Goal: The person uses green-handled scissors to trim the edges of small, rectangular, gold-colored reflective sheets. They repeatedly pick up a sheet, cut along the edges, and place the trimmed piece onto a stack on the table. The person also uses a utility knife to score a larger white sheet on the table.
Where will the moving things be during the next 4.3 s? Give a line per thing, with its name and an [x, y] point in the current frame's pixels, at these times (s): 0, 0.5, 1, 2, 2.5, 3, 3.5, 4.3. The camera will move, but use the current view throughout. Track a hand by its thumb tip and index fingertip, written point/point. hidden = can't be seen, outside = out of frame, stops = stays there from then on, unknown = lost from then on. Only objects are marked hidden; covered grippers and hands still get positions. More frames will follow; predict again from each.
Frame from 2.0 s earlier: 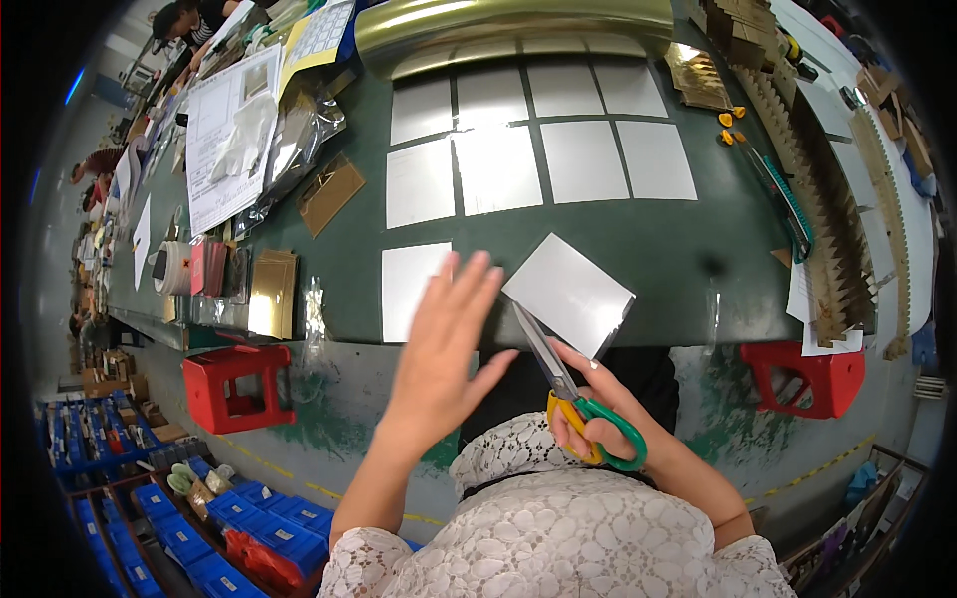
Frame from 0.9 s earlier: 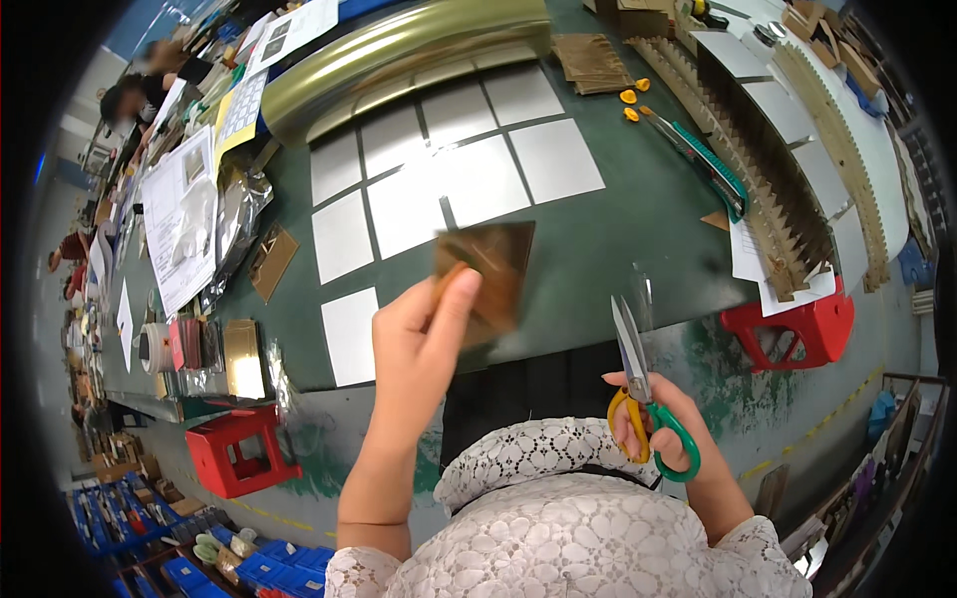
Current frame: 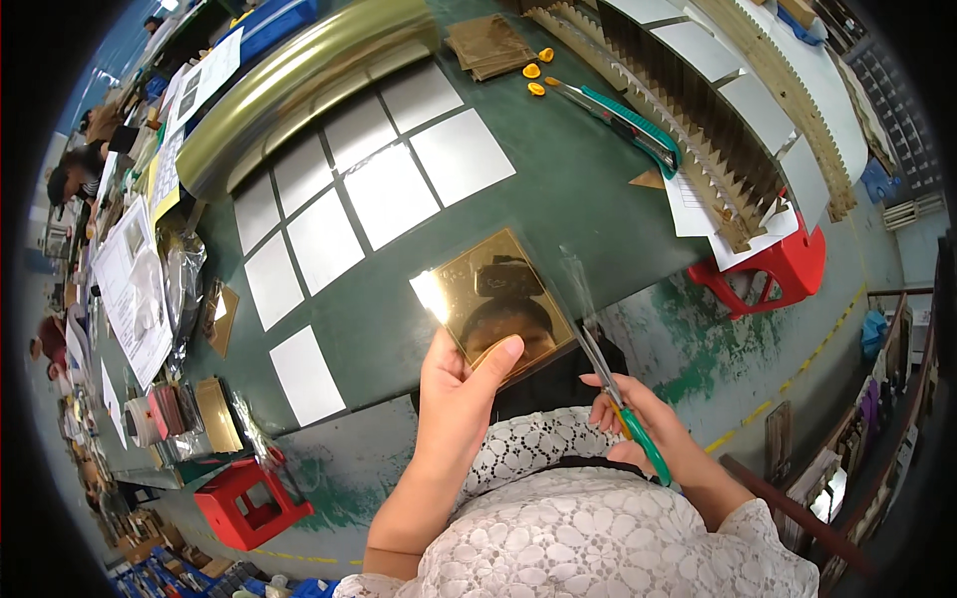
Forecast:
scissors with green and yellow handles: [618, 402] [620, 400] [622, 399] [628, 364] [621, 402] [621, 400] [624, 400] [606, 359]
gold reflective sheet with white back: [493, 306] [508, 309] [514, 310] [524, 353] [493, 331] [510, 334] [516, 335] [534, 359]
left hand: [515, 341]/[494, 297] [527, 345]/[508, 308] [532, 343]/[515, 309] [491, 388]/[476, 389] [457, 333]/[447, 299] [477, 344]/[466, 306] [482, 347]/[470, 307] [510, 350]/[510, 324]
right hand: [600, 462]/[590, 378] [595, 458]/[593, 375] [597, 457]/[594, 374] [637, 376]/[600, 361] [605, 462]/[593, 372] [591, 458]/[591, 372] [595, 458]/[594, 371] [599, 378]/[586, 368]

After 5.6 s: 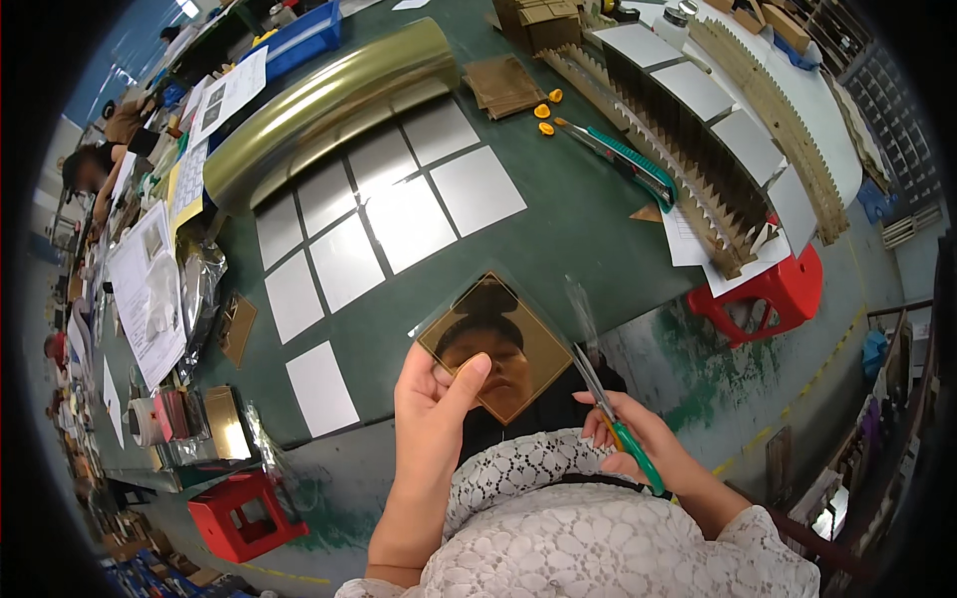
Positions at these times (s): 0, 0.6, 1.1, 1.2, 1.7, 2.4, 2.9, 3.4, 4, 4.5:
scissors with green and yellow handles: [610, 417] [615, 417] [618, 417] [618, 414] [613, 378] [621, 413] [618, 420] [617, 420] [617, 415] [603, 378]
gold reflective sheet with white back: [493, 347] [508, 353] [513, 351] [515, 349] [538, 413] [503, 366] [511, 357] [518, 360] [521, 362] [520, 371]
left hand: [479, 360]/[466, 320] [493, 366]/[484, 324] [500, 360]/[490, 319] [503, 360]/[495, 318] [537, 416]/[530, 367] [475, 358]/[477, 321] [492, 361]/[477, 318] [499, 367]/[483, 323] [505, 368]/[492, 327] [502, 372]/[499, 343]
right hand: [589, 470]/[582, 399] [592, 473]/[585, 398] [594, 471]/[591, 402] [597, 466]/[592, 402] [622, 386]/[589, 389] [619, 462]/[592, 392] [593, 476]/[588, 398] [593, 475]/[588, 397] [596, 464]/[590, 399] [616, 379]/[582, 387]

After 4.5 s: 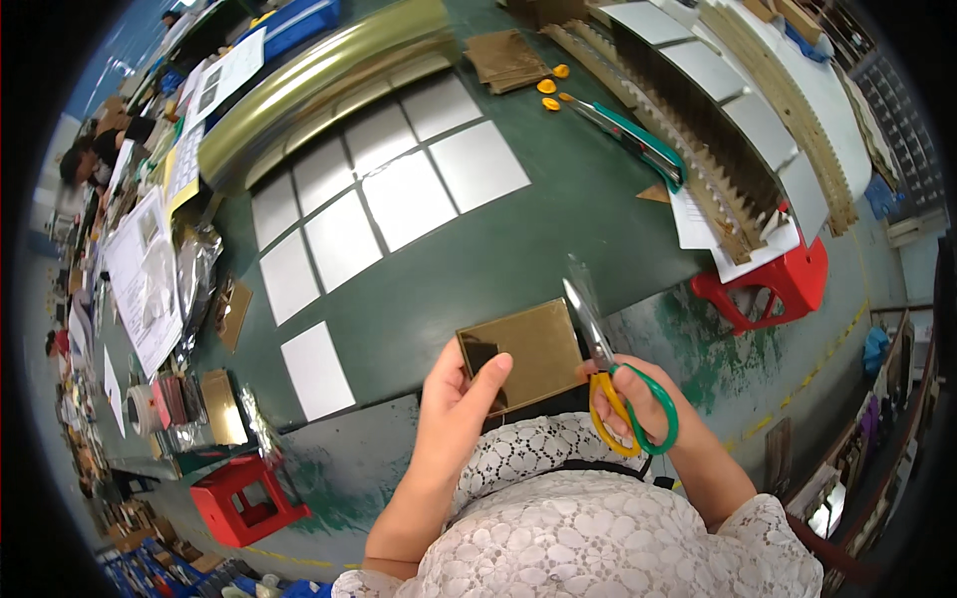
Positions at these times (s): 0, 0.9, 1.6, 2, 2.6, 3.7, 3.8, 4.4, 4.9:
scissors with green and yellow handles: [607, 366] [606, 400] [500, 425] [510, 429] [661, 405] [712, 434] [715, 439] [703, 428] [701, 426]
gold reflective sheet with white back: [522, 356] [226, 386] [219, 408] stops
left hand: [503, 357]/[501, 326] [252, 397]/[199, 387] [431, 459]/[435, 389] [536, 431]/[560, 385] [677, 415]/[672, 390] [713, 443]/[700, 445] [717, 447]/[704, 449] [707, 435]/[693, 435] [706, 433]/[691, 433]
right hand: [621, 367]/[585, 374] [607, 420]/[588, 393] [506, 448]/[497, 399] [517, 458]/[524, 423] [780, 470]/[792, 473] [752, 594]/outside stops

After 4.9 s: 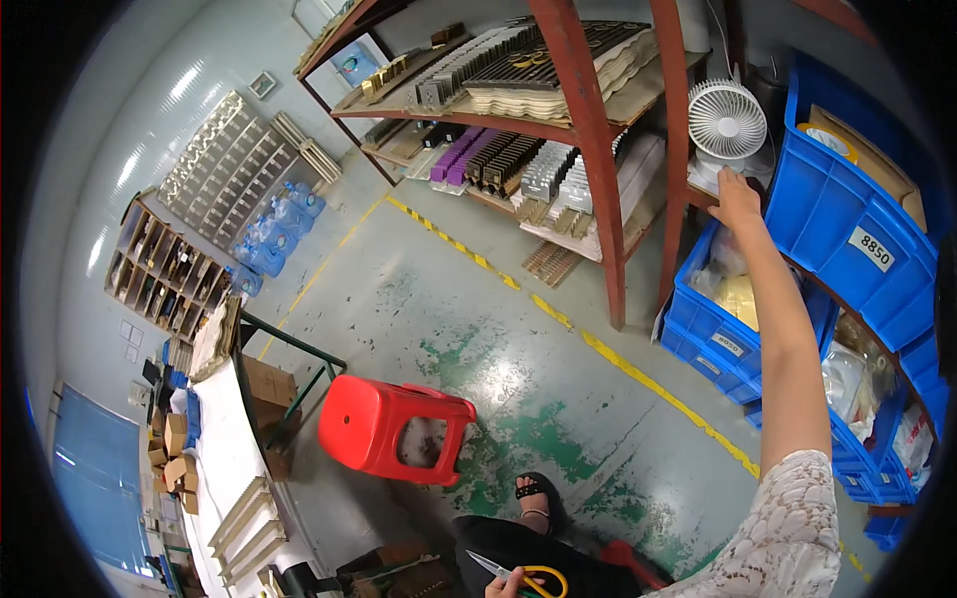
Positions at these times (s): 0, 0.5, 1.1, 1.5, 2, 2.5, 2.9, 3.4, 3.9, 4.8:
scissors with green and yellow handles: [516, 577] [514, 586] outside outside outside outside outside outside outside outside
left hand: [520, 570]/[530, 575] [517, 575]/[530, 579] outside outside outside unknown
right hand: [714, 212]/[722, 175] [670, 273]/[674, 255] [549, 588]/[552, 576] outside outside outside stops

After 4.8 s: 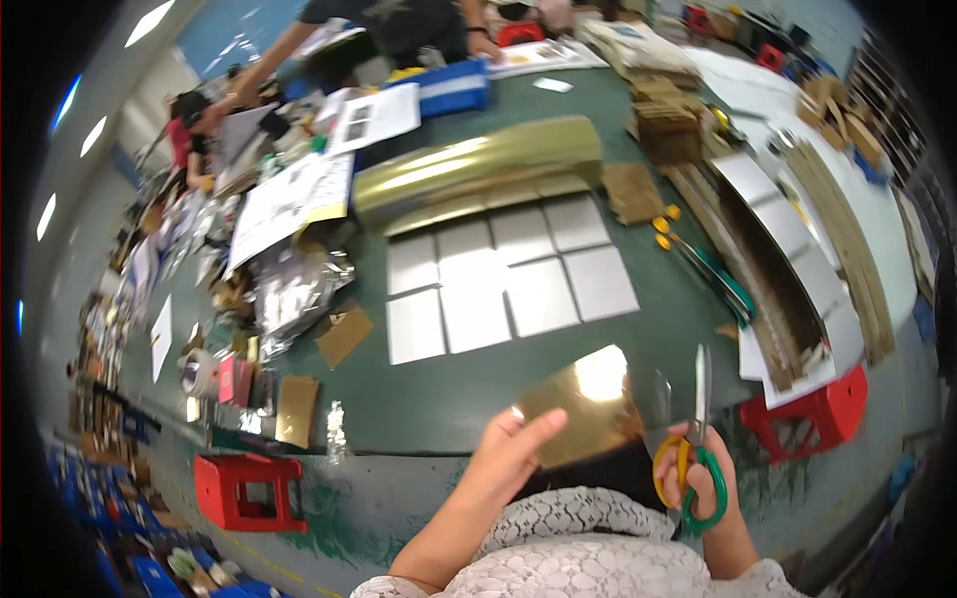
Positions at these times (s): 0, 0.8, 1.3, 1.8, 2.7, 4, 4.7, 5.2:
scissors with green and yellow handles: [698, 441] [668, 491] [669, 491] [670, 488] [680, 472] [662, 488] [672, 466] [682, 475]
gold reflective sheet with white back: [580, 408] [600, 424] [599, 424] [601, 425] [582, 437] [617, 434] [628, 474] [587, 433]
left hand: [558, 415]/[568, 400] [577, 433]/[583, 423] [579, 433]/[583, 424] [581, 431]/[585, 426] [559, 427]/[556, 419] [604, 438]/[591, 417] [617, 471]/[618, 443] [557, 432]/[552, 426]
right hand: [692, 471]/[676, 429] [638, 535]/[649, 471] [638, 533]/[648, 469] [641, 526]/[649, 475] [682, 488]/[656, 470] [632, 525]/[648, 473] [666, 479]/[649, 471] [682, 501]/[657, 467]

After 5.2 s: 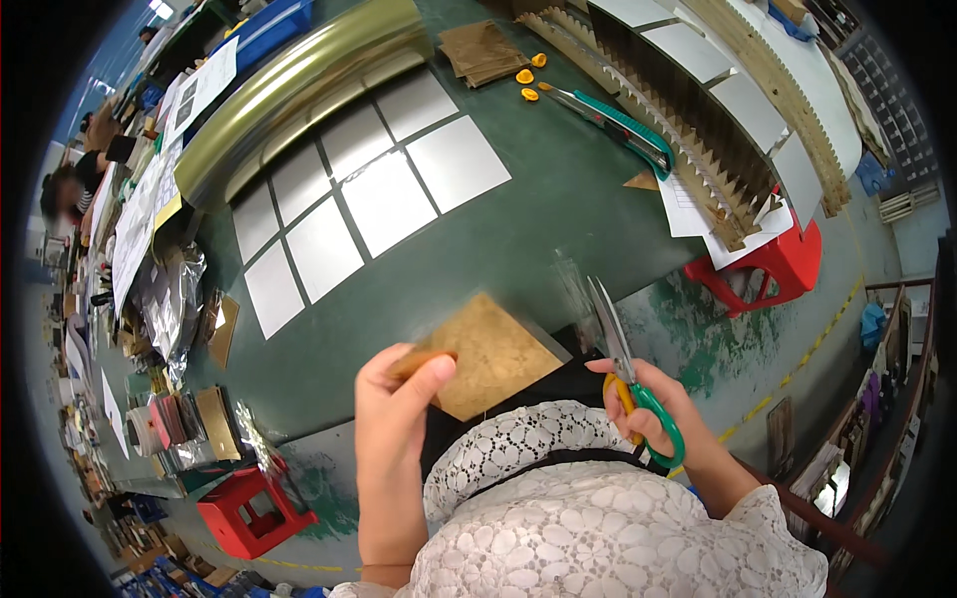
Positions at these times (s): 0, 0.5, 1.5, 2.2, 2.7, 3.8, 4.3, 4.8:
scissors with green and yellow handles: [628, 377] [616, 395] [620, 392] [621, 366] [611, 406] [610, 405] [615, 386] [618, 360]
gold reflective sheet with white back: [478, 356] [484, 341] [500, 340] [500, 382] [471, 351] [490, 351] [532, 355] [413, 378]
left hand: [443, 362]/[438, 355] [459, 346]/[461, 318] [481, 346]/[489, 324] [484, 400]/[468, 373] [434, 338]/[454, 317] [464, 334]/[482, 332] [514, 336]/[528, 344] [405, 368]/[399, 356]
right hand: [633, 417]/[596, 367] [602, 452]/[584, 373] [596, 452]/[590, 374] [631, 379]/[592, 373] [609, 475]/[581, 381] [594, 471]/[579, 380] [595, 435]/[592, 378] [636, 370]/[592, 360]

